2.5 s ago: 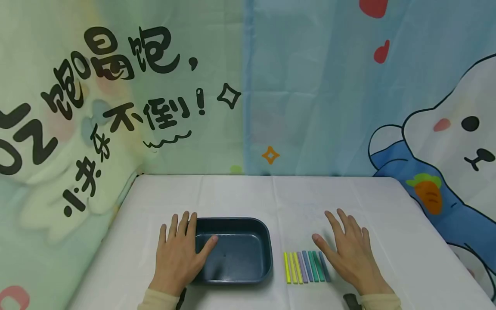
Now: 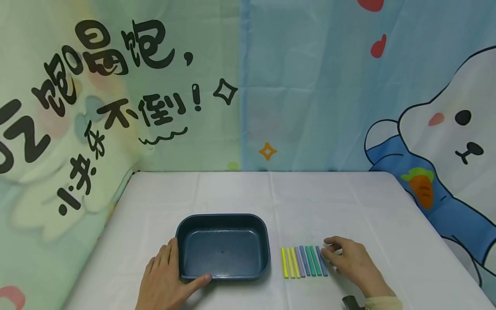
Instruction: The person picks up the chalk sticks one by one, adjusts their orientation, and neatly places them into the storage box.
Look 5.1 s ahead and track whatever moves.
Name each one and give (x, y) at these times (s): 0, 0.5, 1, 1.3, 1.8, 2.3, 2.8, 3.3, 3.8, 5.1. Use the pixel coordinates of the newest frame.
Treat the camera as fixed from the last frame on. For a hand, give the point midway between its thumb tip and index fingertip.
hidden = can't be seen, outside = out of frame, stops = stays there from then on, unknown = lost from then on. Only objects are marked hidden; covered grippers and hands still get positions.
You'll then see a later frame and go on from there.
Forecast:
blue chalk stick: (322, 261) (322, 261) (321, 261) (321, 260) (321, 258) (309, 242) (291, 237) (268, 237) (253, 235) (204, 244)
right hand: (334, 240) (332, 245) (331, 246) (332, 246) (330, 244) (321, 229) (304, 223) (283, 223) (269, 223) (224, 232)

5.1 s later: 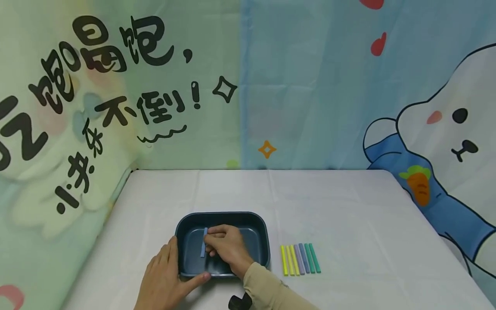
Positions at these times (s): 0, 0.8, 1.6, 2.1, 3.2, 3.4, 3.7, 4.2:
right hand: (224, 230) (221, 237) (221, 238) (220, 236) (257, 222) (265, 221) (278, 221) (295, 221)

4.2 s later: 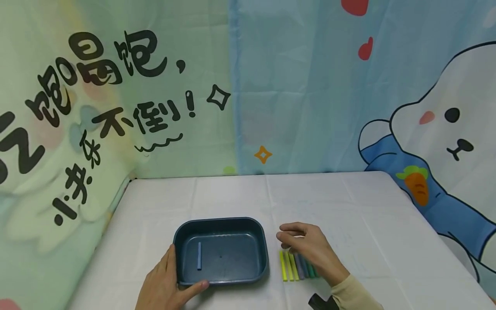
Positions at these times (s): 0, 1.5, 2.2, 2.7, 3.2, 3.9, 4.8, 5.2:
green chalk stick: (314, 262) (314, 262) (314, 261) (312, 254) (305, 248) (302, 246) (266, 243) (262, 241)
right hand: (291, 224) (325, 247) (324, 249) (323, 243) (317, 237) (313, 235) (280, 232) (276, 229)

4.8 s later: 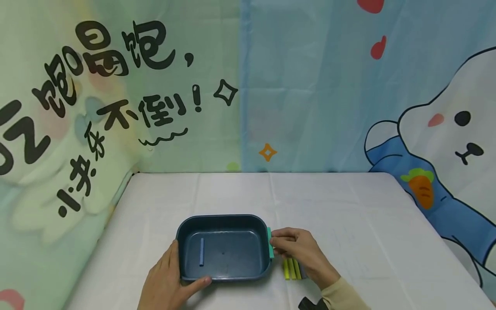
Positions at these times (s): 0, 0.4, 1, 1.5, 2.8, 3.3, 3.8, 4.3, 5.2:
green chalk stick: (270, 242) (267, 240) (253, 237) (241, 237) (216, 240) (210, 242) (207, 247) stops
right hand: (284, 231) (281, 228) (269, 225) (259, 226) (236, 229) (230, 232) (227, 238) (226, 241) (224, 241)

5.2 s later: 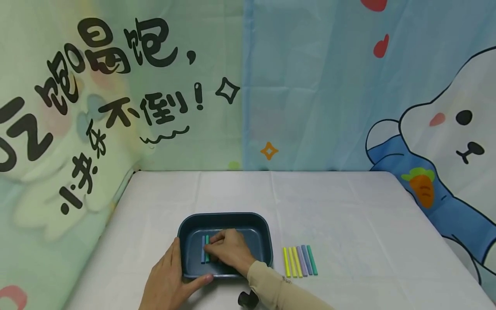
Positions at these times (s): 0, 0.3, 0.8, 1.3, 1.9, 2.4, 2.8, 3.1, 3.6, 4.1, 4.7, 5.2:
right hand: (226, 240) (230, 239) (236, 240) (246, 235) (260, 228) (278, 221) (298, 222) (315, 226) (326, 238) (324, 244) stops

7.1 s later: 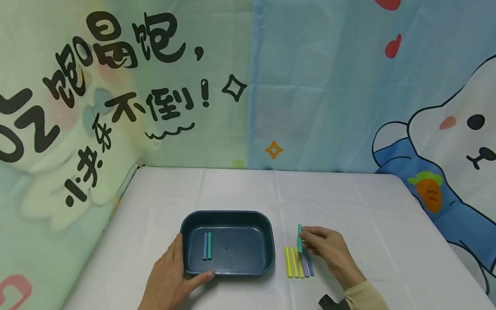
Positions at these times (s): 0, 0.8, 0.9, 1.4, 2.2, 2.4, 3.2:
green chalk stick: (300, 239) (284, 235) (282, 235) (268, 231) (236, 229) (230, 230) (218, 235)
right hand: (313, 226) (299, 222) (296, 222) (284, 217) (255, 217) (249, 217) (237, 222)

